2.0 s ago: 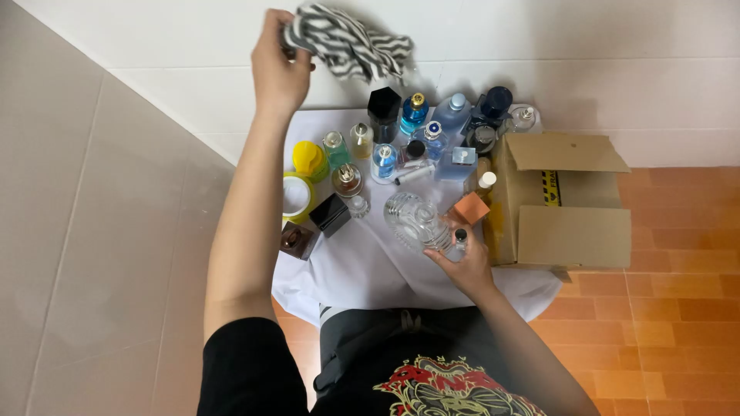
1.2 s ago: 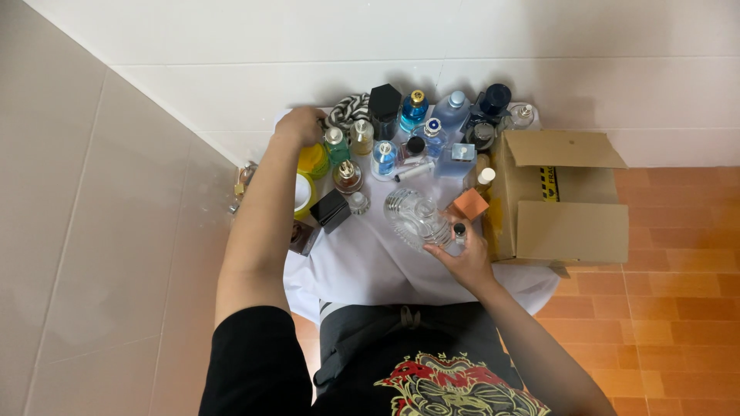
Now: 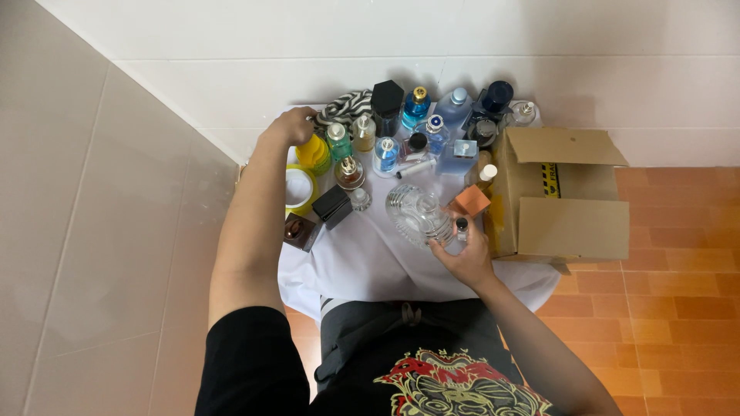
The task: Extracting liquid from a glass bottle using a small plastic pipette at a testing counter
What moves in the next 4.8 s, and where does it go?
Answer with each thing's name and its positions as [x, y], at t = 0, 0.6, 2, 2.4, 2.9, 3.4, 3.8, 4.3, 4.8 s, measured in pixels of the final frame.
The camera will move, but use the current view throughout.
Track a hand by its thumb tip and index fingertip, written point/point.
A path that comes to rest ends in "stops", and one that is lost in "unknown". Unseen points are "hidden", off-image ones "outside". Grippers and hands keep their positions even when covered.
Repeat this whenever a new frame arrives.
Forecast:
small clear glass vial: [461, 235] [463, 233] [469, 250] [466, 260] [463, 263] stops
small black cap: [461, 223] [463, 221] [469, 240] [452, 252] [446, 251] [435, 245] [418, 228] [414, 242] [419, 251]
left hand: [304, 121]/[313, 113] [299, 116]/[304, 105] [440, 238]/[450, 222] [465, 262]/[474, 249] [458, 260]/[456, 251] [447, 252]/[447, 242] [433, 237]/[428, 226] [439, 246]/[406, 243] [436, 252]/[449, 238]
right hand: [427, 240]/[449, 229] [439, 244]/[454, 233] [449, 236]/[464, 241] [452, 257]/[450, 259] [445, 260]/[454, 271] [438, 255]/[459, 269] [438, 255]/[459, 270] [435, 255]/[457, 273] [436, 258]/[453, 273]

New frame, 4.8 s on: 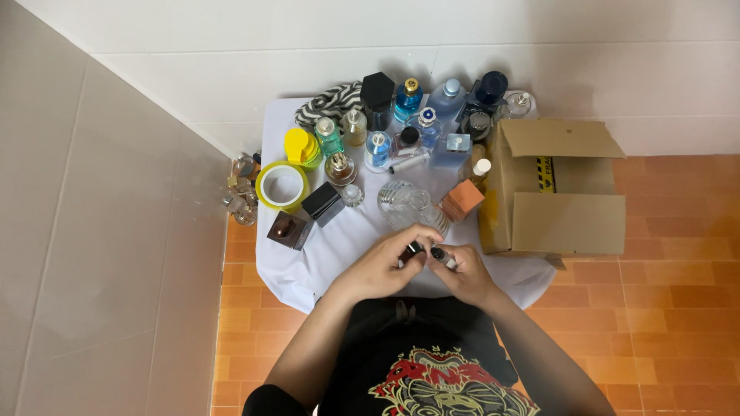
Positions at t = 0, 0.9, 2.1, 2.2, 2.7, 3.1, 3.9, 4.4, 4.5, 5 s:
small clear glass vial: [449, 262] [440, 262] hidden hidden hidden hidden [436, 246] [435, 245] [434, 248] [431, 250]
small black cap: [408, 253] [402, 255] [400, 247] [402, 248] [404, 252] [407, 251] [396, 244] [397, 240] [396, 240] [393, 235]
black spray nozzle with thin tube: [437, 252] [425, 249] [427, 240] [428, 239] [428, 238] [431, 237] [420, 231] [419, 228] [419, 230] [412, 229]
left hand: [426, 254]/[438, 240] [433, 254]/[442, 247] [437, 244]/[441, 236] [438, 245]/[442, 234] [439, 241]/[442, 232] [446, 240]/[444, 228] [430, 236]/[430, 231] [432, 231]/[429, 226] [431, 234]/[426, 228] [433, 235]/[415, 233]
right hand: [427, 257]/[444, 273] [425, 256]/[436, 277] [411, 248]/[423, 261] [411, 242]/[422, 259] [416, 240]/[419, 261] [427, 234]/[425, 253] [425, 249]/[436, 245] [420, 248]/[421, 242] [420, 248]/[426, 242] [417, 245]/[411, 247]

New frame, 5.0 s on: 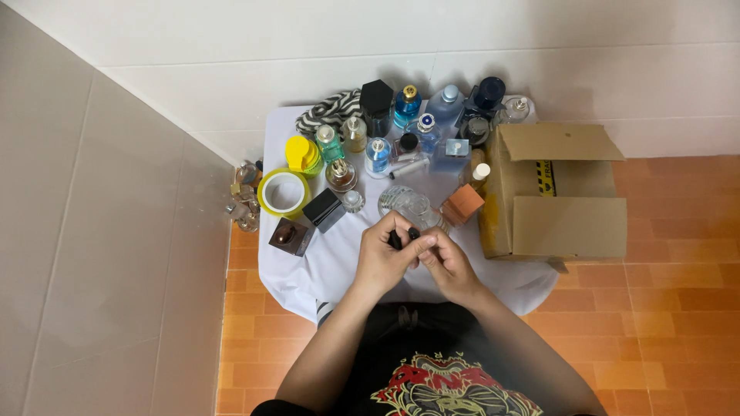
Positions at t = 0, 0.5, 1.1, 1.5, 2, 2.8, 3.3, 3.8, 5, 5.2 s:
small clear glass vial: [433, 254] [431, 256] [433, 251] [434, 248] [426, 237] [458, 213] [452, 206] [432, 199] [440, 187] [435, 188]
small black cap: [394, 240] [401, 249] [399, 250] [393, 247] [366, 232] [378, 237] hidden hidden [390, 221] [391, 221]
black spray nozzle with thin tube: [414, 233] [430, 240] [428, 234] [419, 232] [376, 212] [368, 208] [374, 215] [386, 211] [398, 209] [397, 209]
left hand: [434, 240]/[417, 237] [437, 247]/[438, 237] [427, 241]/[439, 231] [426, 236]/[423, 231] [383, 211]/[387, 207] [369, 212]/[383, 220] [378, 217]/[386, 223] [391, 213]/[397, 216] [416, 214]/[415, 196] [417, 215]/[416, 197]
right hand: [419, 249]/[413, 252] [418, 253]/[418, 240] [425, 249]/[409, 243] [416, 245]/[414, 243] [423, 243]/[414, 233] [443, 215]/[448, 199] [445, 214]/[446, 200] [434, 207]/[425, 192] [428, 193]/[425, 182] [423, 196]/[422, 184]

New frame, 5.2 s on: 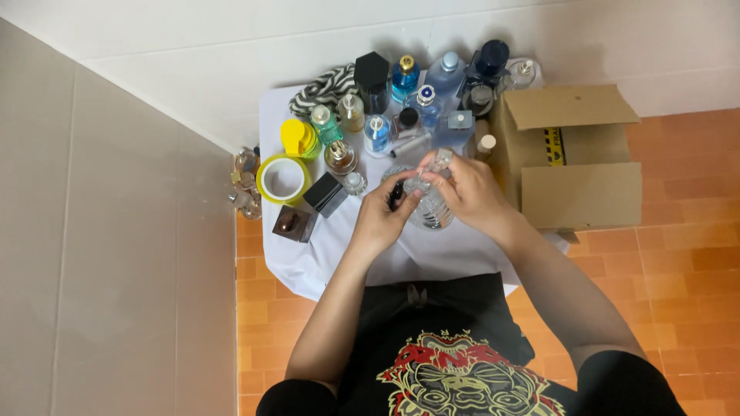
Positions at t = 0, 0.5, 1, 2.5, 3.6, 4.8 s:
small clear glass vial: [436, 165] [437, 164] [442, 159] [463, 152] stops
black spray nozzle with thin tube: [398, 190] [398, 190] [382, 177] [378, 160] [409, 159] [418, 168]
left hand: [418, 195]/[417, 176] [418, 193]/[417, 176] [390, 177]/[402, 187] [390, 156]/[402, 158] [421, 157]/[429, 155] [429, 165]/[435, 162]
right hand: [424, 174]/[422, 162] [423, 174]/[424, 163] [427, 163]/[426, 156] [475, 139]/[453, 144] stops

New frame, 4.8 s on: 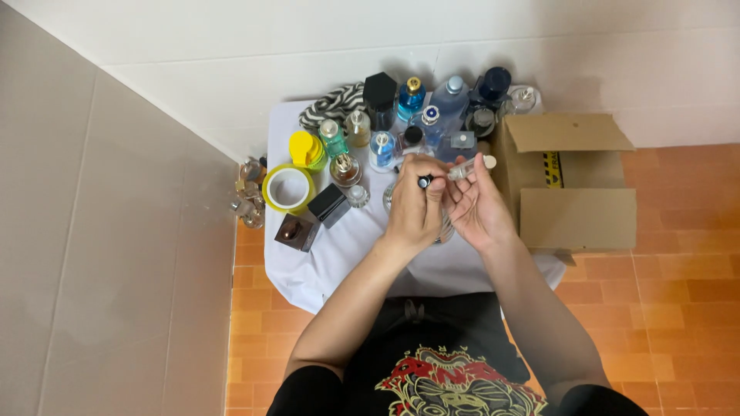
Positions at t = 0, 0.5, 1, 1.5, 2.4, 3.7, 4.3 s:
small black cap: hidden hidden [417, 202] [417, 201] [409, 205] [404, 207] [400, 206]
black spray nozzle with thin tube: [425, 181] [416, 171] [429, 187] [429, 188] [420, 192] [417, 195] [413, 193]
left hand: [437, 179]/[442, 177] [432, 168]/[432, 169] [453, 184]/[451, 180] [451, 186]/[449, 182] [438, 193]/[438, 186] [435, 194]/[435, 189] [431, 190]/[430, 185]

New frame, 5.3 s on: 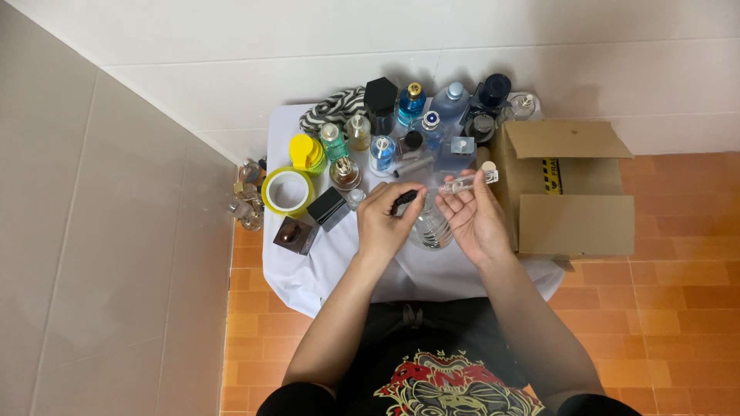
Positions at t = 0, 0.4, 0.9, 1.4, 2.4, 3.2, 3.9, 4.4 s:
small clear glass vial: [468, 183] [470, 184] [464, 187] [444, 188] [437, 190] [441, 191] stops
small black cap: [394, 209] [391, 213] [380, 210] [355, 208] [353, 216] stops
black spray nozzle with thin tube: [406, 196] [404, 202] [386, 198] [358, 196] [356, 203] stops
left hand: [423, 191]/[423, 188] [421, 198]/[419, 193] [400, 193]/[401, 191] [372, 190]/[376, 186] [372, 197]/[375, 195] stops
right hand: [483, 173]/[464, 173] [478, 178]/[462, 177] [465, 180]/[459, 179] [430, 195]/[433, 182] [426, 197]/[427, 186] [429, 196]/[432, 187] stops

